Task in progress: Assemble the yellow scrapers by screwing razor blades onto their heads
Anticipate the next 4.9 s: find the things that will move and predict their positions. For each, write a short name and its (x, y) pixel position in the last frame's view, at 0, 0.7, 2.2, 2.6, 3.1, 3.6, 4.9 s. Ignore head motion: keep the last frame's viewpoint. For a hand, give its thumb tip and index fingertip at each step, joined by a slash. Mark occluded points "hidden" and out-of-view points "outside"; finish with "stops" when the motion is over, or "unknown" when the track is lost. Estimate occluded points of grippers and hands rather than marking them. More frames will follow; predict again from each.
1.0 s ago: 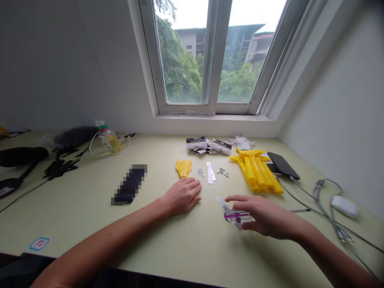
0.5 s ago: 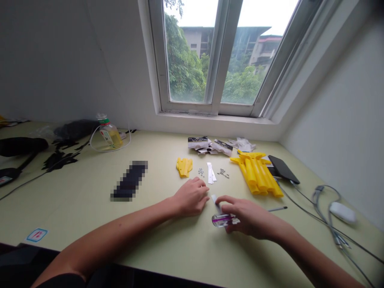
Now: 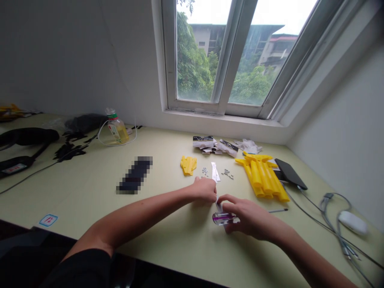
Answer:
screwdriver with clear purple handle: (236, 217) (238, 219) (238, 223) (238, 225) (238, 224) (248, 216) (240, 204)
steel razor blade: (218, 206) (219, 206) (221, 208) (222, 209) (221, 207) (219, 175) (214, 172)
left hand: (215, 198)/(215, 201) (214, 195)/(217, 191) (216, 197)/(219, 197) (221, 195)/(220, 194) (224, 199)/(217, 195) (219, 164)/(218, 164) unknown
right hand: (230, 229)/(227, 219) (232, 227)/(229, 222) (231, 230)/(231, 224) (234, 230)/(231, 225) (232, 229)/(230, 222) (238, 218)/(240, 214) (233, 195)/(227, 183)

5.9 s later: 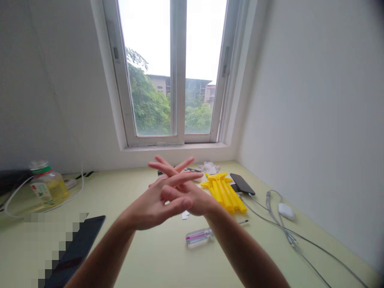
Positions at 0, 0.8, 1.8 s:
left hand: (192, 199)/(200, 173) (187, 226)/(199, 193) (188, 230)/(198, 190)

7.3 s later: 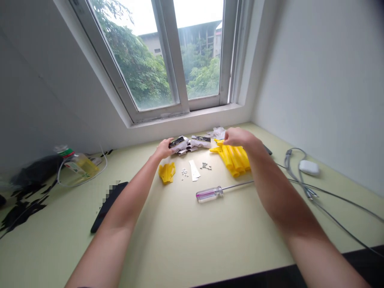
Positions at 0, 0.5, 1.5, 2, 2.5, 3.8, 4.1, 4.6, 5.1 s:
steel razor blade: (194, 170) (194, 170) (194, 170) (194, 170) (194, 170) (195, 157) (184, 167) (186, 170) (181, 185)
yellow scraper handle: hidden hidden (168, 190) (158, 191) (153, 191) (161, 193) (174, 197) (176, 202) (174, 224)
left hand: (175, 150)/(174, 138) (174, 151)/(176, 147) (167, 183)/(170, 179) (157, 184)/(160, 184) (151, 183)/(156, 183) (161, 186)/(164, 182) (177, 195)/(181, 189) (179, 199)/(184, 192) (179, 191)/(180, 196)

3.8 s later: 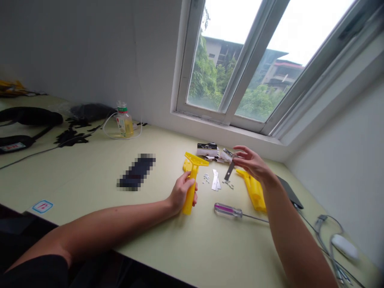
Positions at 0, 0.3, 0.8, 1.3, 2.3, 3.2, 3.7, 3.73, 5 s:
steel razor blade: (230, 170) (224, 175) (221, 178) (210, 189) (204, 186) (198, 181) (198, 181) (198, 181) hidden
yellow scraper handle: (191, 185) (204, 196) (205, 201) (198, 220) (191, 216) (187, 216) (188, 214) (188, 214) (195, 209)
yellow blade clamp plate: hidden hidden hidden hidden hidden (188, 167) (198, 155) (201, 155) (204, 178)
left hand: (196, 179)/(196, 177) (210, 196)/(211, 192) (212, 201)/(213, 196) (211, 193)/(207, 197) (208, 187)/(202, 196) (201, 181)/(198, 190) (202, 181)/(198, 189) (202, 181)/(198, 189) (203, 185)/(204, 183)
right hand: (234, 158)/(232, 149) (221, 163)/(218, 153) (214, 168)/(210, 159) (202, 180)/(196, 168) (203, 184)/(198, 181) (188, 175)/(185, 164) (201, 157)/(198, 154) (204, 158)/(200, 155) (210, 176)/(208, 177)

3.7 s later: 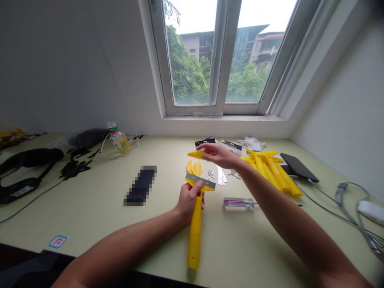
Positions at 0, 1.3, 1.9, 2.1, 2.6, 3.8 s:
steel razor blade: (200, 181) hidden (205, 176) (205, 176) (207, 179) (208, 178)
yellow scraper handle: (196, 218) (202, 210) (201, 213) stops
yellow blade clamp plate: (197, 154) (205, 177) (205, 181) stops
left hand: (203, 180)/(202, 189) (206, 183)/(207, 182) (207, 179)/(208, 184) stops
right hand: (201, 157)/(197, 154) (210, 173)/(209, 174) (209, 178)/(210, 176) (208, 179)/(208, 174) (209, 178)/(210, 181) (213, 173)/(213, 175)

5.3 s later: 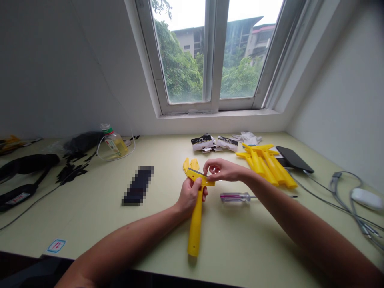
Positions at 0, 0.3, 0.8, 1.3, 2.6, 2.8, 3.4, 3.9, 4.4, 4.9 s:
steel razor blade: (201, 174) (201, 175) (202, 175) (205, 177) (208, 157) (209, 154) (204, 167) (207, 170) hidden hidden
yellow scraper handle: (197, 211) (197, 212) (197, 212) (198, 214) (189, 163) (190, 184) (191, 194) (193, 200) stops
yellow blade clamp plate: (200, 178) (201, 178) (201, 179) (205, 180) (207, 158) (208, 157) (203, 171) (205, 174) (207, 177) (207, 177)
small metal screw: hidden hidden hidden hidden hidden hidden (235, 170) (224, 165) (202, 174) (202, 176)
left hand: (202, 177)/(203, 181) (203, 178)/(204, 182) (203, 178)/(204, 184) (206, 180)/(206, 185) (208, 167)/(216, 165) (209, 164)/(213, 161) (201, 172)/(200, 172) (205, 176)/(201, 176) stops
right hand: (209, 180)/(206, 176) (208, 184)/(200, 172) (208, 184)/(201, 175) (211, 188)/(198, 173) (212, 160)/(210, 150) (218, 150)/(213, 150) (241, 172)/(238, 173) (227, 167)/(225, 168) (205, 174)/(204, 176) (204, 174)/(203, 176)

